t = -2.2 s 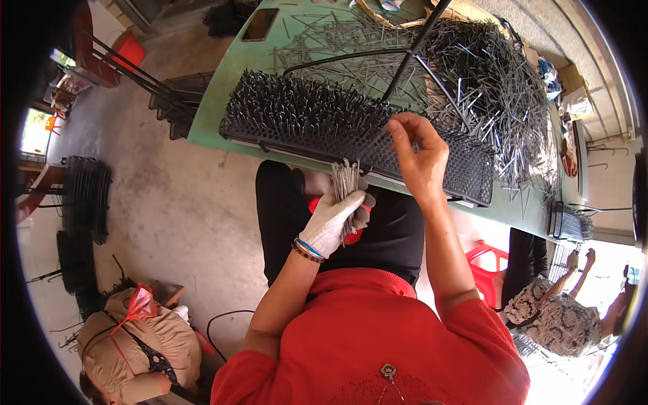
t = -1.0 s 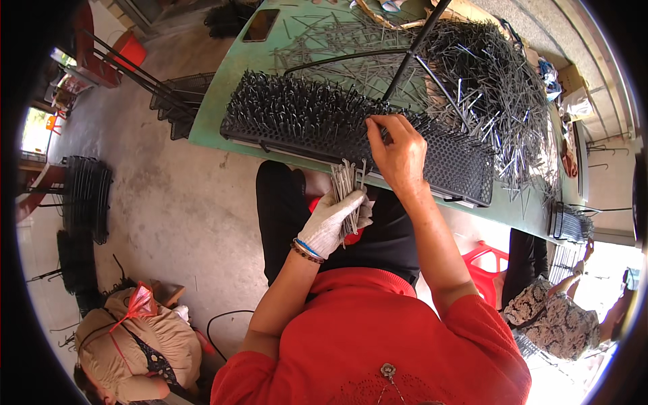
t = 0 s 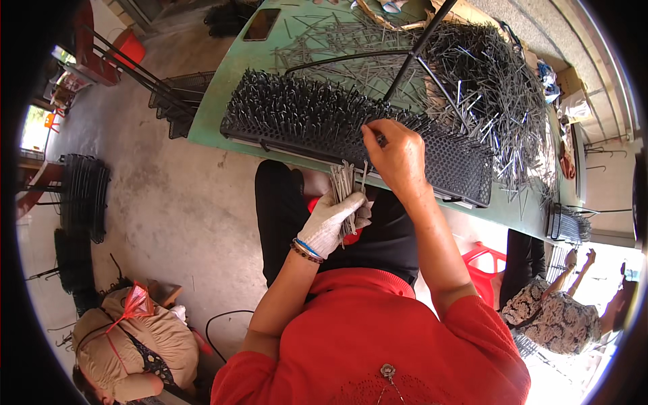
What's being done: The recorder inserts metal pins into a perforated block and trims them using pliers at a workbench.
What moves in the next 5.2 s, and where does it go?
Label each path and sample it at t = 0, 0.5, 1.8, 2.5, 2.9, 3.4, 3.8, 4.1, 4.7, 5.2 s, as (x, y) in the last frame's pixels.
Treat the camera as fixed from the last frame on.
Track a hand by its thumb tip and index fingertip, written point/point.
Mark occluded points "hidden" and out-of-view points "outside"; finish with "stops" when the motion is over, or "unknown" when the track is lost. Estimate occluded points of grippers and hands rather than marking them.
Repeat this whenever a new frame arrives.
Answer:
bundle of metal pins: (343, 184) (338, 181) (337, 183) (328, 186) (322, 184) (323, 185) (334, 190) (332, 186) (323, 187) (325, 187)
metal pin: hidden hidden hidden (331, 114) (305, 110) hidden hidden hidden hidden hidden
metal pin: hidden hidden hidden hidden hidden hidden hidden (331, 151) (313, 114) hidden
left hand: (359, 195)/(362, 195) (353, 190)/(357, 190) (350, 194)/(353, 195) (336, 194)/(342, 193) (328, 192)/(337, 190) (332, 197)/(335, 192) (344, 204)/(345, 198) (341, 202)/(346, 198) (331, 196)/(339, 192) (329, 197)/(337, 194)
right hand: (368, 130)/(373, 128) (363, 151)/(367, 143) (337, 146)/(340, 140) (335, 112)/(336, 106) (311, 108)/(310, 100) (307, 134)/(311, 123) (317, 164)/(325, 169) (334, 114)/(334, 120) (317, 113)/(321, 107) (313, 150)/(314, 136)

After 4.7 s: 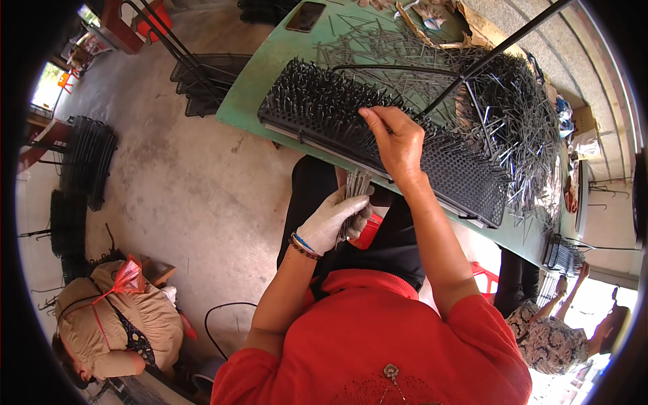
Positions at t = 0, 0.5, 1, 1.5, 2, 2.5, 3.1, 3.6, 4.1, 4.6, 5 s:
metal pin: hidden hidden hidden hidden (365, 169) (363, 159) (383, 120) (366, 127) (356, 136) hidden hidden
metal pin: hidden hidden hidden hidden hidden hidden (365, 189) (366, 183) (364, 181) (373, 178) (390, 120)
left hand: (364, 197)/(369, 194) (361, 198)/(368, 196) (369, 207)/(374, 201) (371, 208)/(379, 199) (360, 188)/(369, 191) (350, 180)/(362, 187) (354, 194)/(358, 191) (357, 199)/(358, 194) (355, 197)/(358, 191) (361, 194)/(367, 189) (368, 202)/(371, 204)
right hand: (364, 114)/(369, 110) (357, 150)/(360, 137) (357, 183)/(357, 172) (363, 174)/(365, 167) (371, 152)/(369, 144) (371, 164)/(369, 148) (388, 122)/(387, 112) (371, 129)/(373, 118) (364, 137)/(366, 127) (382, 154)/(379, 149) (395, 122)/(396, 111)

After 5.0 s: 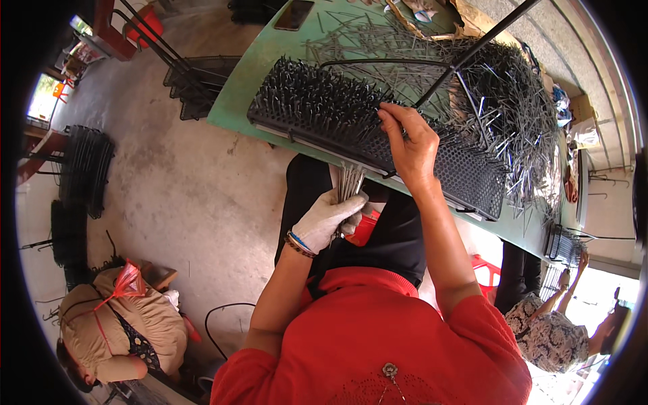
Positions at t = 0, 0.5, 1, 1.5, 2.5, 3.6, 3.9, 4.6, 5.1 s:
bundle of metal pins: (349, 184) (348, 184) (350, 184) (348, 184) (362, 183) (383, 181) (380, 183) (379, 189) (375, 185)
metal pin: (379, 114) (363, 120) (355, 119) (362, 119) hidden hidden hidden hidden hidden
metal pin: hidden hidden hidden hidden hidden (412, 120) (397, 125) hidden hidden
metal pin: hidden hidden hidden hidden hidden hidden hidden (391, 186) (393, 162)
left hand: (360, 198)/(364, 200) (353, 194)/(363, 197) (356, 194)/(366, 197) (357, 196)/(363, 199) (371, 196)/(376, 199) (390, 193)/(393, 193) (387, 194)/(392, 197) (392, 203)/(394, 200) (386, 199)/(387, 197)
right hand: (383, 116)/(384, 105) (368, 124)/(368, 114) (360, 124)/(362, 110) (366, 127)/(364, 113) (377, 156)/(376, 146) (416, 125)/(421, 114) (401, 132)/(403, 121) (386, 164)/(387, 167) (401, 141)/(394, 144)

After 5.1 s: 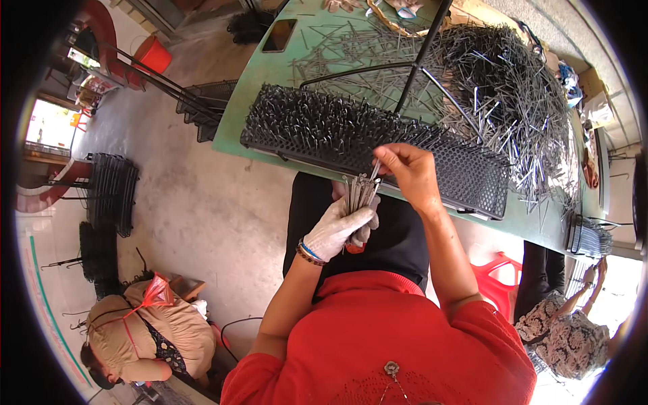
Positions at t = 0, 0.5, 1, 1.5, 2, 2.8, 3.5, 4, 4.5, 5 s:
metal pin: (375, 171) (362, 135) (357, 128) (351, 130) (355, 133) (357, 132) (346, 138) (348, 141) hidden hidden
right hand: (379, 150)/(376, 153) (372, 118)/(371, 113) (364, 124)/(363, 117) (356, 130)/(357, 124) (360, 135)/(362, 128) (363, 134)/(364, 128) (352, 141)/(354, 133) (352, 147)/(353, 137) (361, 160)/(365, 157) (364, 175)/(369, 174)

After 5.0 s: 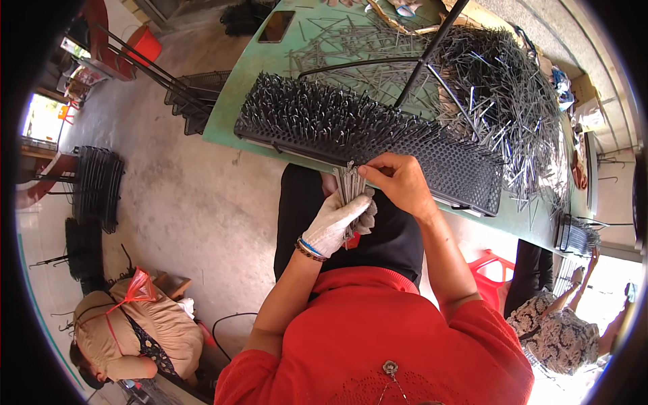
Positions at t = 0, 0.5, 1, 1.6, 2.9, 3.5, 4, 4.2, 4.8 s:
metal pin: hidden (371, 173) (369, 125) (364, 118) hidden hidden hidden hidden hidden
metal pin: hidden hidden hidden hidden (359, 179) (355, 129) (342, 138) (345, 141) hidden
left hand: (362, 196)/(370, 194) (357, 192)/(365, 193) (360, 199)/(366, 198) (361, 199)/(367, 196) (353, 194)/(363, 192) stops
right hand: (363, 168)/(367, 168) (379, 154)/(377, 153) (380, 116)/(379, 109) (368, 120)/(370, 117) (362, 164)/(365, 160) (358, 130)/(361, 122) (350, 141)/(352, 133) (351, 144)/(353, 134) (364, 162)/(364, 161)

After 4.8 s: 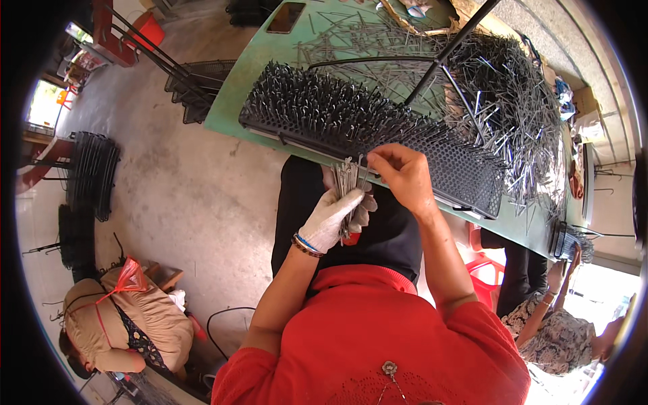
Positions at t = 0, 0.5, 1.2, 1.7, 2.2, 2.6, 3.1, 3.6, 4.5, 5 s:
bundle of metal pins: (345, 179) (346, 180) (348, 183) (351, 183) (355, 181) (356, 182) (359, 183) (361, 185) (367, 189) (367, 189)
metal pin: (368, 170) (379, 130) (366, 131) (358, 139) hidden hidden hidden hidden hidden hidden
metal pin: hidden hidden hidden hidden (368, 168) (387, 164) (381, 132) (371, 139) hidden hidden
metal pin: hidden hidden hidden hidden hidden hidden hidden hidden (381, 151) (389, 132)
left hand: (357, 189)/(368, 191) (356, 192)/(367, 195) (359, 194)/(367, 198) (360, 194)/(368, 196) (366, 196)/(375, 192) (368, 196)/(376, 194) (368, 197)/(375, 196) (369, 198)/(375, 197) (376, 206)/(379, 206) (375, 206)/(378, 207)
right hand: (371, 158)/(371, 157) (384, 125)/(388, 121) (371, 134)/(373, 127) (363, 144)/(363, 135) (375, 163)/(376, 162) (399, 148)/(397, 147) (385, 134)/(389, 126) (376, 143)/(377, 136) (400, 132)/(397, 133) (396, 130)/(398, 122)

